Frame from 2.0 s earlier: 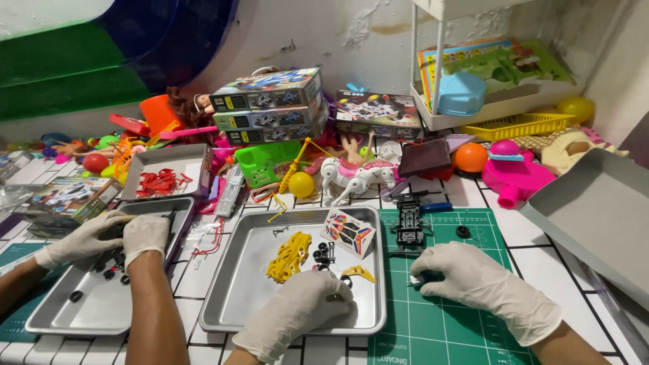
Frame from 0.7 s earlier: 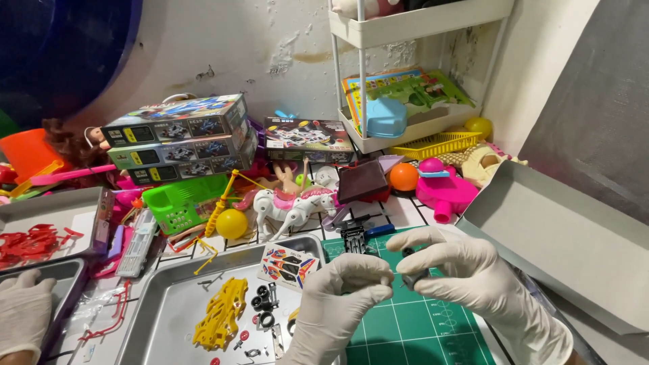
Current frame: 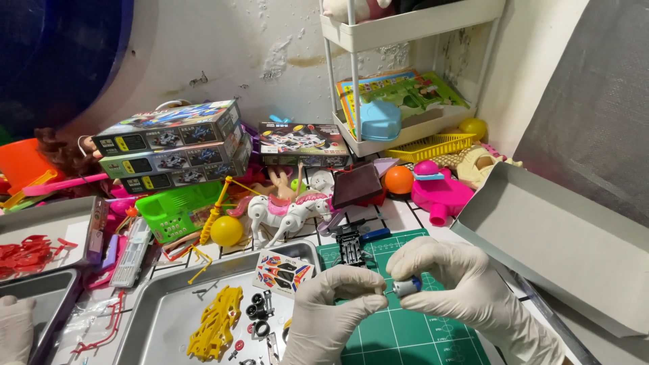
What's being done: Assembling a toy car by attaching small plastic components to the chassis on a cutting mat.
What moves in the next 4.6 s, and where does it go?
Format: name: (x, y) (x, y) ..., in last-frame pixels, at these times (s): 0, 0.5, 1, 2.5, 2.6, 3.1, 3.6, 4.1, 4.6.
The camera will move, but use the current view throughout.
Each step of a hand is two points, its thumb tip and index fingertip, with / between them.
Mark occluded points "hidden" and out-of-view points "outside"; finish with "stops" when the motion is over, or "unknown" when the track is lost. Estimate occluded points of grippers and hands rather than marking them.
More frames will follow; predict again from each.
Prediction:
small silver motor with blue end cap: (407, 287) (403, 283) (400, 281) (395, 285) (395, 287) (390, 311) (386, 305) stops
tiny white pinion gear: (386, 291) (385, 288) (383, 286) hidden hidden (381, 319) (377, 313) (376, 312) hidden
left hand: (386, 300)/(377, 284) (385, 298)/(376, 281) (383, 296)/(375, 280) (384, 302)/(373, 286) (385, 307)/(375, 289) (383, 332)/(374, 312) (379, 330)/(366, 310) (373, 323)/(366, 309) (369, 316)/(367, 309)
right hand: (403, 300)/(397, 274) (395, 293)/(397, 276) (394, 295)/(392, 269) (393, 300)/(391, 277) (394, 304)/(391, 280) (386, 323)/(383, 302) (380, 312)/(382, 300) (377, 311)/(380, 300) (376, 307)/(376, 299)

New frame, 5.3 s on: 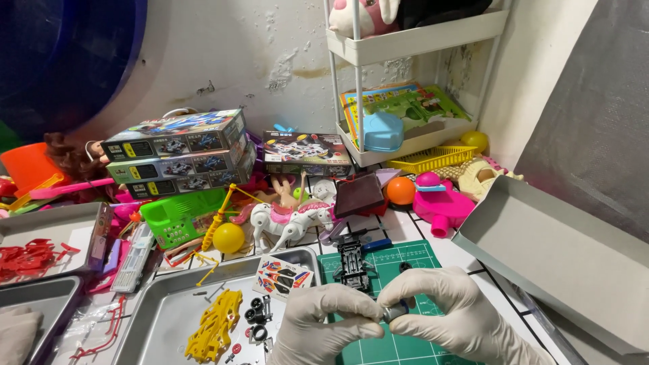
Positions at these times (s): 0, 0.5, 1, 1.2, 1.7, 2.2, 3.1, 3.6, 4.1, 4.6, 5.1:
small silver motor with blue end cap: (396, 311) (397, 311) (394, 318) (394, 317) (393, 314) (396, 315) (393, 324) (386, 324) (379, 320) hidden hidden
left hand: (381, 332)/(374, 312) (382, 334)/(372, 312) (387, 335)/(376, 311) (387, 332)/(375, 312) (376, 321)/(370, 308) (378, 330)/(371, 315) (371, 329)/(369, 320) (374, 329)/(370, 325) (362, 316)/(365, 327) (374, 321)/(362, 328) (369, 322)/(361, 329)
right hand: (388, 323)/(382, 306) (393, 321)/(384, 302) (388, 330)/(383, 308) (388, 328)/(382, 307) (389, 326)/(384, 299) (389, 327)/(384, 305) (387, 336)/(383, 315) (385, 332)/(371, 313) (378, 325)/(370, 312) stops

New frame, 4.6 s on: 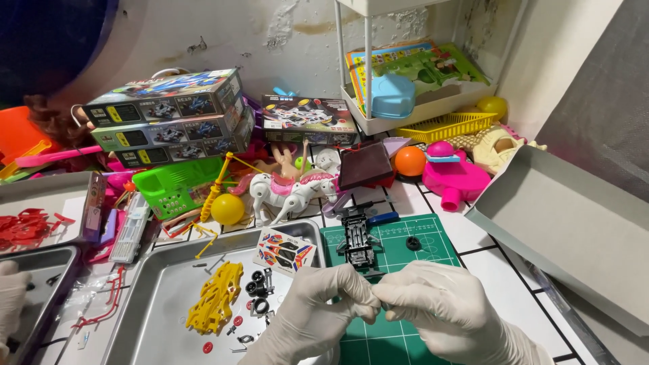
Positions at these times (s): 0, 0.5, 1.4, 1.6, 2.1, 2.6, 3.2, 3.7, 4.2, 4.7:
small silver motor with blue end cap: hidden hidden hidden hidden (377, 292) (393, 293) (389, 292) (386, 300) (383, 304) (385, 296)
left hand: (380, 299)/(368, 307) (375, 301)/(367, 308) (366, 295)/(361, 307) (357, 297)/(358, 307) (374, 290)/(365, 286) (352, 293)/(381, 255) (374, 298)/(402, 250) (379, 306)/(405, 259) (380, 306)/(403, 263) (378, 300)/(393, 256)
right hand: (389, 305)/(374, 291) (388, 306)/(374, 293) (376, 305)/(370, 291) (379, 309)/(368, 296) (377, 298)/(371, 279) (394, 305)/(382, 283) (380, 302)/(374, 292) (378, 306)/(371, 290) (378, 307)/(371, 289) (381, 299)/(373, 283)

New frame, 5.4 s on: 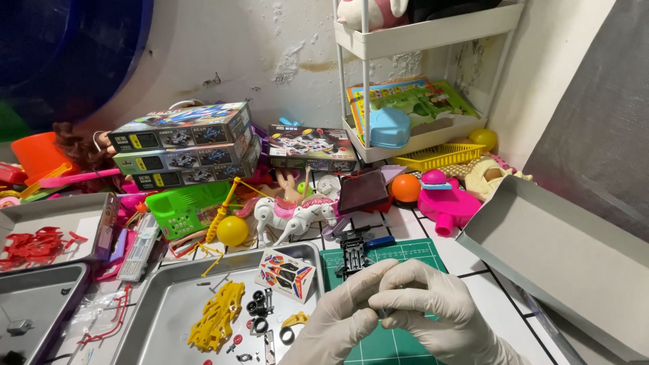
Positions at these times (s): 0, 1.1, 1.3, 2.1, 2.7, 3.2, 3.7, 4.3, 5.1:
small silver motor with blue end cap: (385, 313) (396, 291) (397, 290) (395, 290) (418, 265) (431, 282) hidden hidden (451, 303)
tiny white pinion gear: hidden (378, 293) (382, 291) (377, 291) (403, 268) (424, 284) hidden hidden hidden
left hand: (372, 311)/(398, 264) (379, 303)/(371, 281) (379, 296)/(372, 275) (380, 297)/(371, 268) (317, 259)/(321, 240) (248, 241)/(254, 226) (166, 243)/(173, 227) outside (270, 359)/(273, 357)
right hand: (378, 315)/(372, 298) (387, 303)/(388, 270) (385, 304)/(388, 263) (385, 302)/(387, 264) (411, 272)/(404, 249) (430, 287)/(424, 275) (392, 301)/(385, 283) (380, 315)/(368, 299) (369, 338)/(352, 321)

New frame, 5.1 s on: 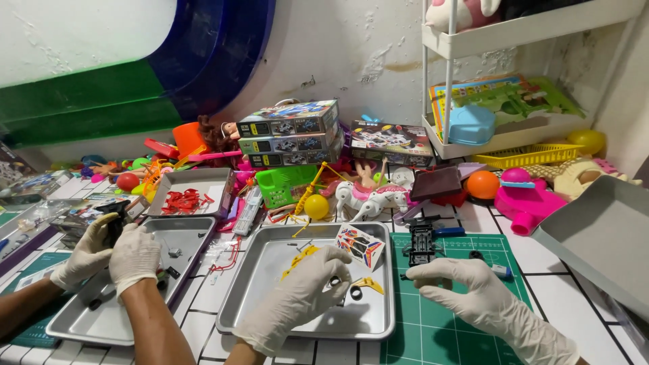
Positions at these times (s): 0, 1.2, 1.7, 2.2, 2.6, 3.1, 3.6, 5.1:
small black plastic wheel: hidden hidden (349, 241) (419, 232) (399, 225) (408, 239) (412, 239) (415, 243)
left hand: (340, 287)/(342, 284) (333, 277)/(341, 275) (346, 253)/(355, 251) (423, 233)/(421, 229) (400, 228)/(406, 215) (404, 236)/(413, 230) (409, 240)/(419, 232) (411, 243)/(420, 233)
right hand: (421, 290)/(407, 274) (432, 276)/(427, 267) (433, 274)/(429, 268) (447, 250)/(439, 249) (439, 241)/(439, 239) (442, 246)/(431, 232) (436, 247)/(434, 241) (435, 245)/(428, 240)

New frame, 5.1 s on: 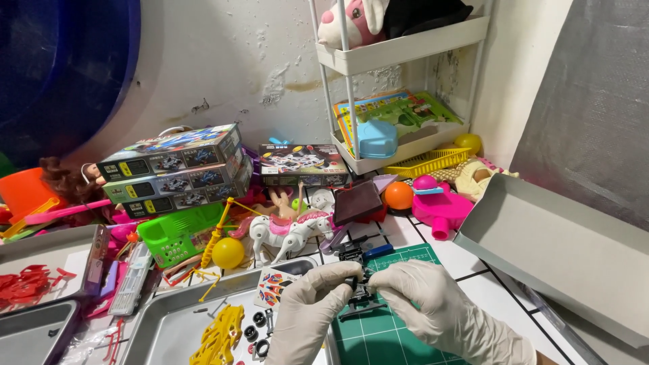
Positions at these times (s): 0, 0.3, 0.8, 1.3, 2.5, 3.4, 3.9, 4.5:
small black plastic wheel: (354, 283) (356, 283) (357, 292) (359, 287) (364, 300) (364, 308) stops
left hand: (351, 286)/(357, 270) (353, 288)/(357, 272) (350, 295)/(359, 280) (356, 294)/(360, 277) (358, 301)/(361, 291) (360, 305)/(364, 296) (358, 297)/(361, 294) (364, 302)/(360, 297)
right hand: (379, 287)/(370, 281) (378, 290)/(371, 286) (375, 298)/(367, 309) (382, 289)/(369, 285) (409, 299)/(375, 294) (385, 300)/(377, 310) (376, 301)/(373, 305) (384, 301)/(374, 308)

